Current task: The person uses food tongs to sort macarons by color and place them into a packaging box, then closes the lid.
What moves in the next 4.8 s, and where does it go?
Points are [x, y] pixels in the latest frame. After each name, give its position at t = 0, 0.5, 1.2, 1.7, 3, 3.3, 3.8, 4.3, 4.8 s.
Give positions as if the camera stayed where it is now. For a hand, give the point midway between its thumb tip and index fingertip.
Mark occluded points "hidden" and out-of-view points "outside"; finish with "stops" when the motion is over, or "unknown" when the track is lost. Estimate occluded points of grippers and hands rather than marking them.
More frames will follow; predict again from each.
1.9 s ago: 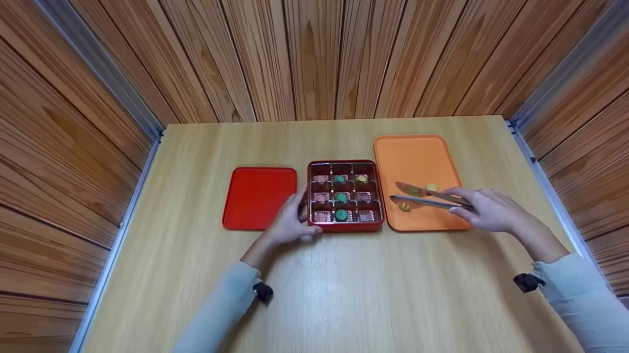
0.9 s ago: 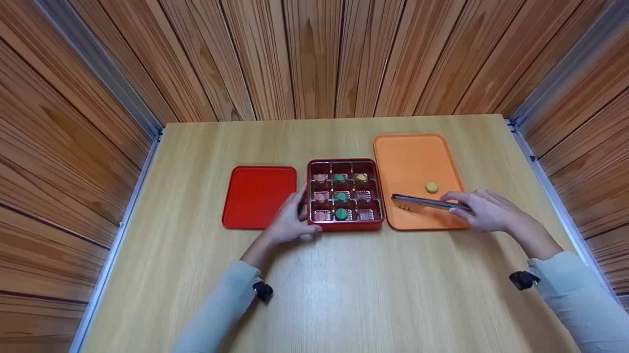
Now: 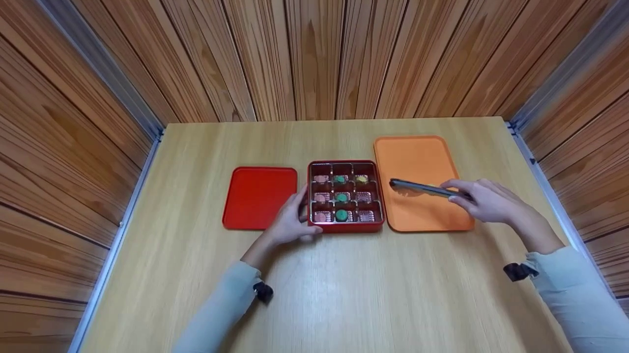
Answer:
metal food tongs: [433, 190] [421, 183] [400, 185] [396, 187] [415, 178] [426, 178] [445, 180] [458, 184] [460, 189]
yellow macaron: [401, 190] [388, 185] [366, 188] [362, 192] [362, 197] stops
right hand: [448, 197] [435, 191] [413, 191] [410, 192] [428, 185] [441, 186] [458, 188] [470, 190] [473, 195]

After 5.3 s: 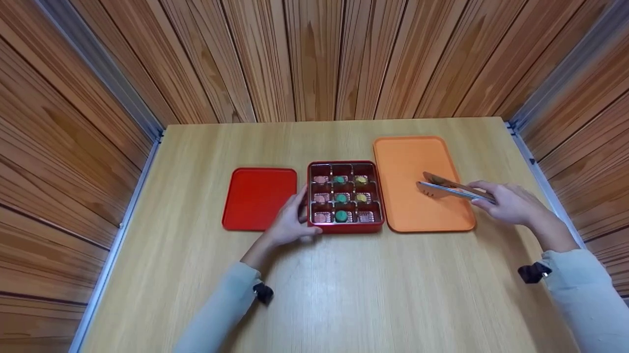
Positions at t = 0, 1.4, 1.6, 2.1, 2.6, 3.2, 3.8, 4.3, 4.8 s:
metal food tongs: [460, 190] [456, 185] [452, 184] [435, 184] [421, 188] [405, 197] [399, 204] [400, 203] [412, 191]
yellow macaron: [431, 189] [426, 184] [420, 183] [405, 184] [392, 190] [374, 202] [367, 210] [365, 216] [365, 216]
right hand: [472, 196] [469, 194] [464, 192] [450, 192] [435, 195] [422, 204] [415, 210] [416, 208] [426, 198]

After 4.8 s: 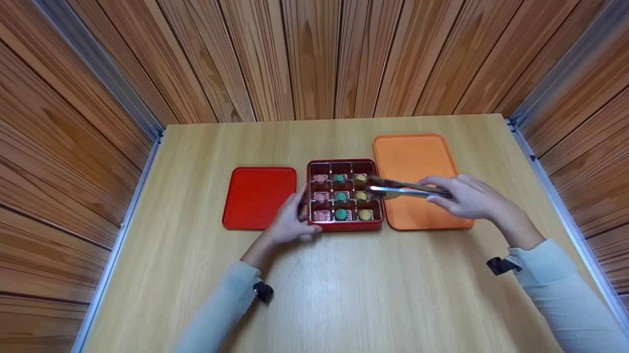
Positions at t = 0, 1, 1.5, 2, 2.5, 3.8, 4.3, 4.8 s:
metal food tongs: [412, 189] [454, 171] [468, 157] [485, 155] [482, 161] [481, 168] stops
right hand: [426, 195] [467, 180] [482, 167] [495, 163] [492, 167] [491, 175] stops

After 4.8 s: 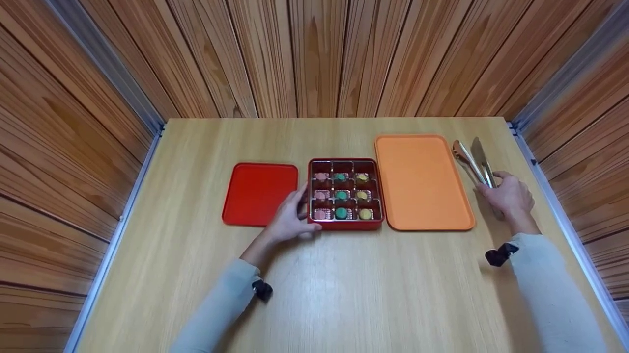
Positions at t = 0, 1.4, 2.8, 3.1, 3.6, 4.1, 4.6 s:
left hand: [320, 204] [294, 185] [243, 199] [236, 205] [238, 206] [240, 207] [244, 209]
right hand: [490, 180] [429, 138] [330, 155] [309, 163] [287, 169] [277, 180] [278, 184]

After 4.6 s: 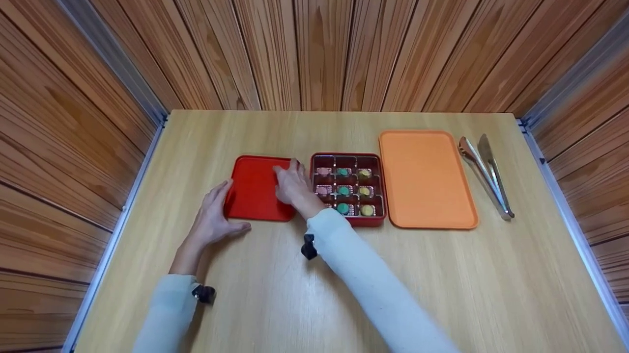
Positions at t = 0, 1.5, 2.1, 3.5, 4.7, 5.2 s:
red square box lid: [261, 188] [258, 192] [258, 187] [297, 169] [346, 166] [345, 171]
left hand: [245, 202] [245, 208] [245, 206] [281, 188] [323, 175] [320, 168]
right hand: [280, 178] [286, 192] [284, 186] [331, 158] [379, 155] [383, 147]

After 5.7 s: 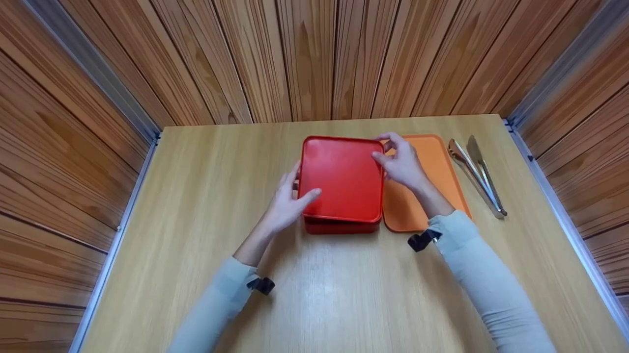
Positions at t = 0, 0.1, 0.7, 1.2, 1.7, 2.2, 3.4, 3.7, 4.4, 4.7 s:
red square box lid: [341, 178] [342, 176] [343, 162] [341, 160] [343, 166] [341, 170] [341, 186] [341, 189] stops
left hand: [315, 175] [315, 173] [307, 159] [306, 160] [311, 168] [316, 175] [319, 198] [319, 203] [323, 205] [323, 207]
right hand: [378, 148] [379, 146] [385, 141] [384, 154] [384, 166] [385, 178] [370, 211] [369, 218] [375, 192] [369, 193]

